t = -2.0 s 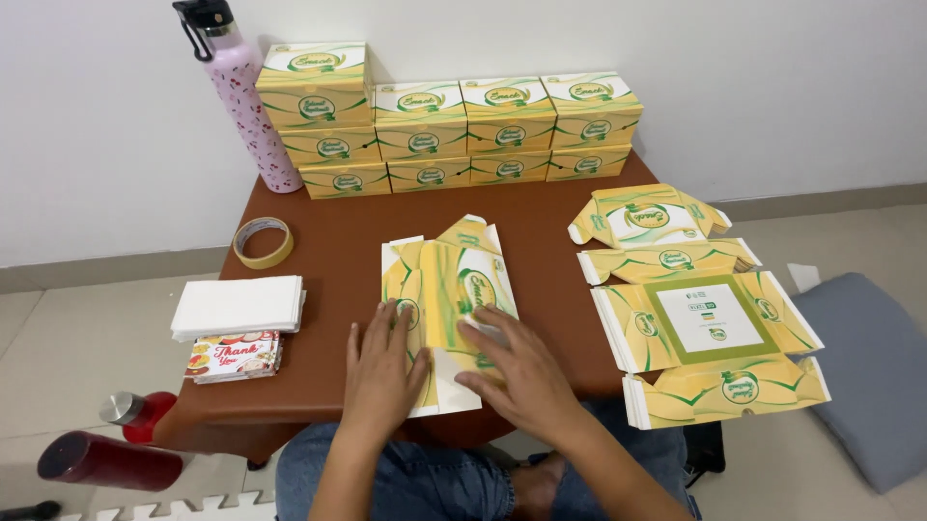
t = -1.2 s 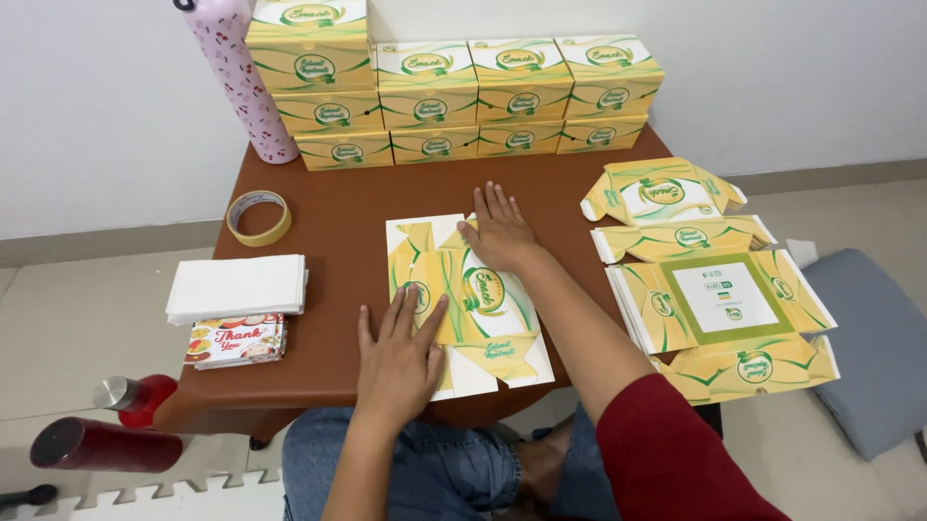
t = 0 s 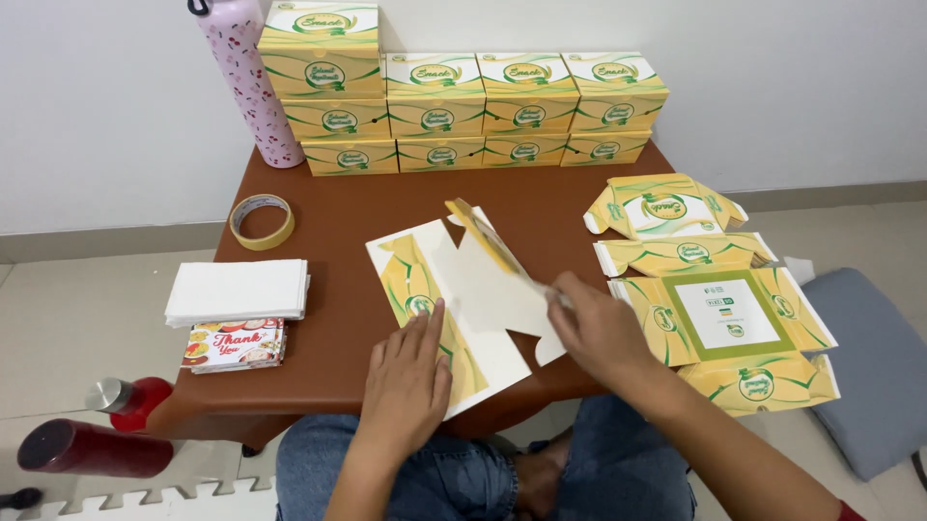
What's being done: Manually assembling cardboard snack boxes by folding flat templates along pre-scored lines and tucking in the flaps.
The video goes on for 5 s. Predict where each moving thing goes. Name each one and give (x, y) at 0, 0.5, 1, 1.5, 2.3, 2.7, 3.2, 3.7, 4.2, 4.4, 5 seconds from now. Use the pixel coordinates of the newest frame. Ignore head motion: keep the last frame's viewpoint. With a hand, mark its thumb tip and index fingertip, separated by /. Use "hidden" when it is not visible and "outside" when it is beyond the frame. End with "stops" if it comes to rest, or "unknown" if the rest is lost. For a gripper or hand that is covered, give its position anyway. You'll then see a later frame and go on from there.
yellow and green cardboard snack box: (463, 307) (469, 246) (463, 233) (480, 252) (488, 248) (473, 253) (469, 253) (486, 259) (477, 262) stops
left hand: (445, 361)/(435, 305) (507, 354)/(511, 300) (454, 315)/(455, 264) (419, 355)/(438, 339) (514, 355)/(475, 300) (525, 335)/(486, 294) (524, 348)/(518, 317) (527, 357)/(516, 329) (528, 360)/(519, 307) (530, 359)/(519, 310) (532, 359)/(517, 316)
right hand: (554, 302)/(558, 297) (523, 182)/(523, 181) (518, 218)/(520, 197) (572, 349)/(549, 337) (537, 373)/(529, 337) (548, 338)/(525, 317) (531, 352)/(523, 318) (586, 353)/(595, 322) (550, 352)/(547, 306) (546, 343)/(530, 311) (523, 266)/(542, 250)

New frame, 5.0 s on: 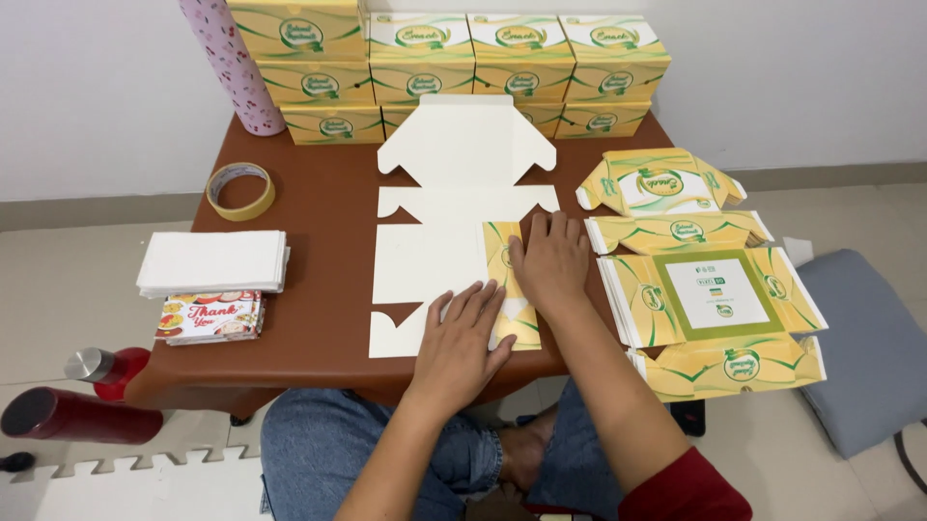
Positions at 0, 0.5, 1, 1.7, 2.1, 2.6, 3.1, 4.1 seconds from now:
left hand: (515, 336)/(502, 293) (516, 335)/(502, 292) (517, 334)/(500, 301) (405, 353)/(355, 340) (480, 375)/(446, 317) (457, 348)/(458, 306) (443, 330)/(380, 290) (464, 288)/(449, 241)
right hand: (512, 242)/(534, 226) (515, 242)/(513, 212) (483, 216)/(499, 188) (518, 322)/(528, 278) (515, 319)/(526, 273) (508, 316)/(508, 275) (482, 327)/(480, 284) (482, 325)/(471, 287)

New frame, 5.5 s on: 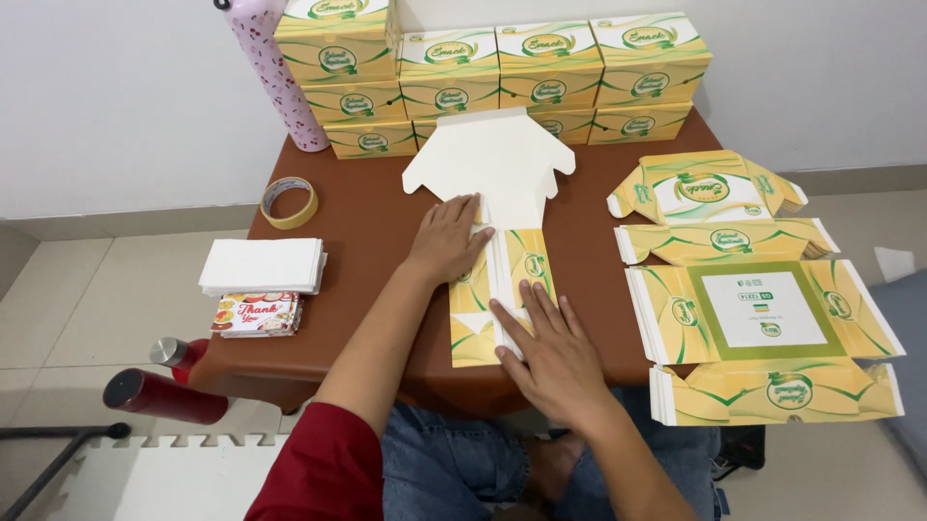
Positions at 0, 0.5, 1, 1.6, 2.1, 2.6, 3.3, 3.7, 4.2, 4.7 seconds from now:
yellow and green cardboard snack box: (495, 239) (498, 292) (505, 287) (507, 288) (515, 284) (504, 280) (481, 286) (464, 282) (462, 281) (516, 258)
left hand: (488, 229)/(474, 196) (455, 255)/(446, 248) (460, 243)/(410, 194) (472, 238)/(471, 198) (473, 237)/(462, 188) (445, 267)/(389, 234) (479, 329)/(482, 328) (471, 331)/(481, 335) (500, 363)/(512, 365) (442, 317)/(455, 303)
right hand: (500, 349)/(495, 302) (572, 322)/(547, 292) (564, 203)/(585, 181) (500, 213)/(511, 189) (508, 162)/(518, 157) (607, 370)/(610, 319) (548, 390)/(545, 375) (531, 368)/(526, 357) (594, 343)/(563, 319) (620, 357)/(610, 341)

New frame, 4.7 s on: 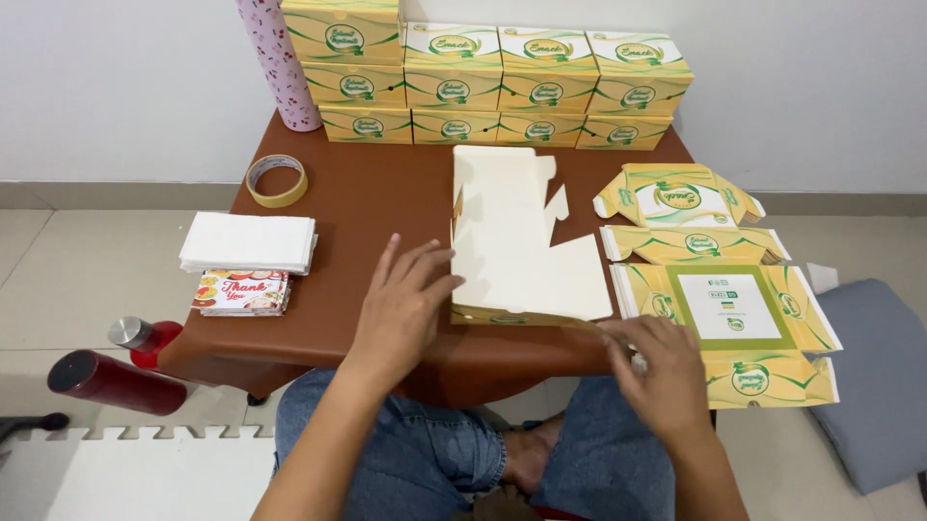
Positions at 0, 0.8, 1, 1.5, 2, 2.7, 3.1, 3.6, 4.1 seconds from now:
yellow and green cardboard snack box: (514, 246) (488, 253) (484, 250) (487, 251) (484, 250) (492, 244) (491, 244) (499, 247) (488, 245)
left hand: (449, 295)/(461, 282) (472, 360)/(466, 361) (456, 350)/(453, 358) (458, 353)/(456, 357) (476, 333)/(478, 305) (486, 323)/(483, 310) (489, 325)/(488, 312) (494, 326)/(496, 310) (508, 336)/(506, 308)
right hand: (608, 342)/(600, 326) (520, 320)/(519, 314) (518, 318)/(517, 315) (506, 317)/(505, 313) (544, 298)/(521, 282) (545, 289)/(545, 276) (530, 301)/(519, 287) (544, 300)/(529, 292) (549, 307)/(522, 302)

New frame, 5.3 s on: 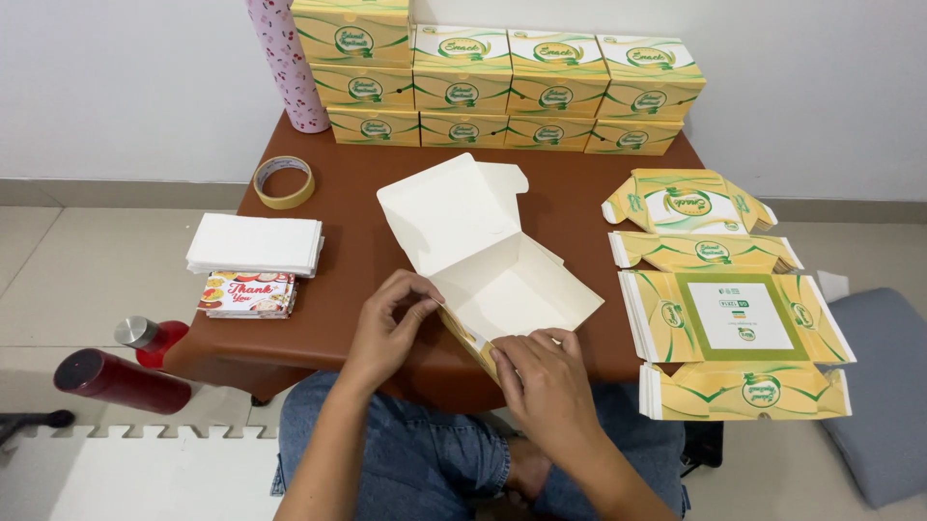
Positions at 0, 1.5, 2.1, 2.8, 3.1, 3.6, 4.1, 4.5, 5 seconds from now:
yellow and green cardboard snack box: (490, 268) (496, 238) (496, 227) (496, 227) (496, 227) (496, 227) (496, 227) (496, 227) (490, 233)
white paper napkin: (253, 243) (253, 243) (253, 243) (244, 227) (246, 218) (340, 241) (496, 250) (493, 254) (512, 231)
left hand: (434, 305)/(439, 306) (461, 316)/(461, 302) (269, 271)/(261, 242) (203, 253)/(192, 247) (205, 245)/(200, 238) (275, 283)/(266, 259) (454, 253)/(469, 250) (440, 260)/(449, 260) (453, 170)/(445, 146)
right hand: (497, 356)/(494, 352) (523, 334)/(514, 293) (387, 287)/(369, 278) (290, 261)/(281, 249) (283, 257)/(278, 244) (365, 257)/(358, 222) (521, 257)/(514, 260) (514, 257)/(508, 261) (548, 165)/(557, 149)

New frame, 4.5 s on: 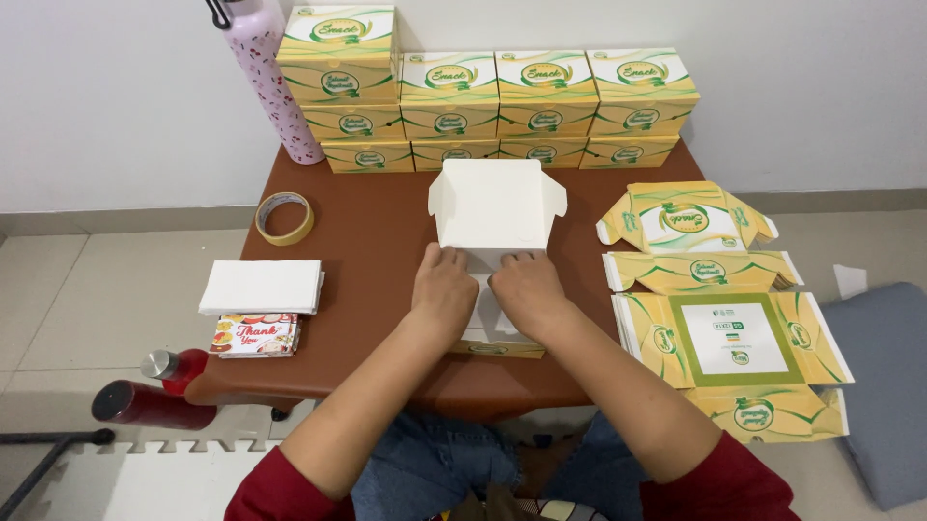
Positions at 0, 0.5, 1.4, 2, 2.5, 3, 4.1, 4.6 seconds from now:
yellow and green cardboard snack box: (492, 263) (488, 271) (480, 313) (484, 315) (490, 315) (496, 323) stops
left hand: (443, 294)/(453, 293) (449, 209)/(439, 186) (410, 310)/(417, 257) (414, 309)/(430, 268) (424, 321)/(433, 276) (423, 366)/(431, 316) (444, 357)/(444, 346) (431, 362)/(448, 343)
right hand: (518, 286)/(512, 290) (543, 199)/(553, 182) (556, 304)/(545, 259) (548, 311)/(541, 273) (555, 336)/(540, 287) (575, 364)/(553, 317) (554, 370)/(553, 350) (565, 373)/(551, 350)

